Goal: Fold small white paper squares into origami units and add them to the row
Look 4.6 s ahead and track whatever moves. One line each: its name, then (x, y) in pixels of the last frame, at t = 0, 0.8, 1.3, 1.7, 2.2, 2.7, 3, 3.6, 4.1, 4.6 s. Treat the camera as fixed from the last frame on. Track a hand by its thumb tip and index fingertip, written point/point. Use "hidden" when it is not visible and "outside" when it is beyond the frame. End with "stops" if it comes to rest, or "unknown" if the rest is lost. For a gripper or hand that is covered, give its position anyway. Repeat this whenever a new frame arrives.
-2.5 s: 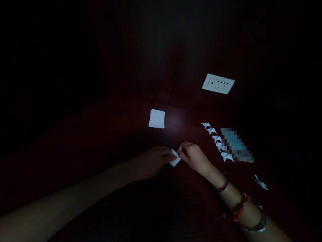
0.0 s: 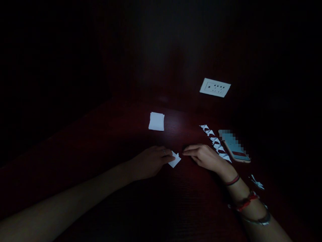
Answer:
right hand: (192, 154)/(180, 155) (188, 156)/(179, 156) (181, 161)/(182, 161) (183, 160)/(181, 162) (180, 163)/(177, 166) (180, 164)/(177, 166) (181, 160)/(178, 161) (181, 164)/(179, 166) (182, 164)/(178, 165) (184, 166)/(176, 165)

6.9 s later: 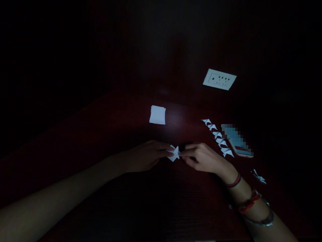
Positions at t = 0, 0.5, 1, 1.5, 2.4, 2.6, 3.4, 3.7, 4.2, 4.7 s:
left hand: (159, 156)/(176, 156) (160, 157)/(177, 154) (160, 157)/(175, 154) (159, 157)/(175, 155) (156, 157)/(176, 152) (158, 157)/(177, 153) (160, 154)/(175, 154) (161, 153)/(175, 152) (164, 160)/(173, 156) (169, 160)/(175, 154)
right hand: (187, 158)/(180, 160) (185, 160)/(176, 159) (186, 159)/(178, 159) (185, 161)/(176, 161) (186, 155)/(176, 153) (185, 155)/(174, 153) (189, 151)/(179, 151) (187, 154)/(175, 153) (184, 157)/(181, 158) (182, 152)/(176, 146)

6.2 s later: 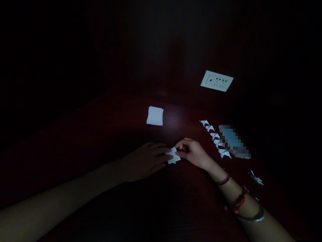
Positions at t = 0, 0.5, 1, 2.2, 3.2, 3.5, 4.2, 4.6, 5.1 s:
right hand: (177, 153)/(175, 150) (177, 153)/(175, 150) (177, 153)/(175, 149) (178, 150)/(175, 153) (179, 155)/(176, 158) (179, 156)/(176, 158) (181, 155)/(174, 157) (182, 156)/(175, 158) (183, 157)/(173, 157)

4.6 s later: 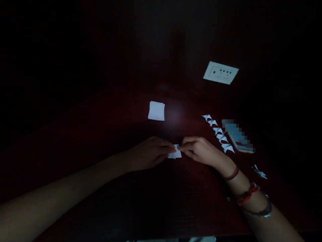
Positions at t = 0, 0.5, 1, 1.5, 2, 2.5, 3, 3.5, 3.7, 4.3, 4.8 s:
right hand: (184, 151)/(177, 152) (186, 152)/(175, 151) (187, 152)/(175, 152) (191, 150)/(182, 151) (187, 152)/(173, 151) stops

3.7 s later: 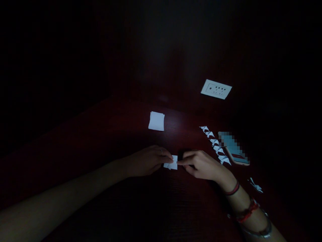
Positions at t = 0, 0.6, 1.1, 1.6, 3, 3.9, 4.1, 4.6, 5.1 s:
right hand: (186, 166)/(177, 168) (185, 164)/(172, 162) (185, 164)/(172, 162) (187, 162)/(175, 162) (184, 163)/(177, 163) (182, 157)/(181, 161) (182, 157)/(181, 160) (182, 157)/(180, 160) (186, 162)/(177, 164)

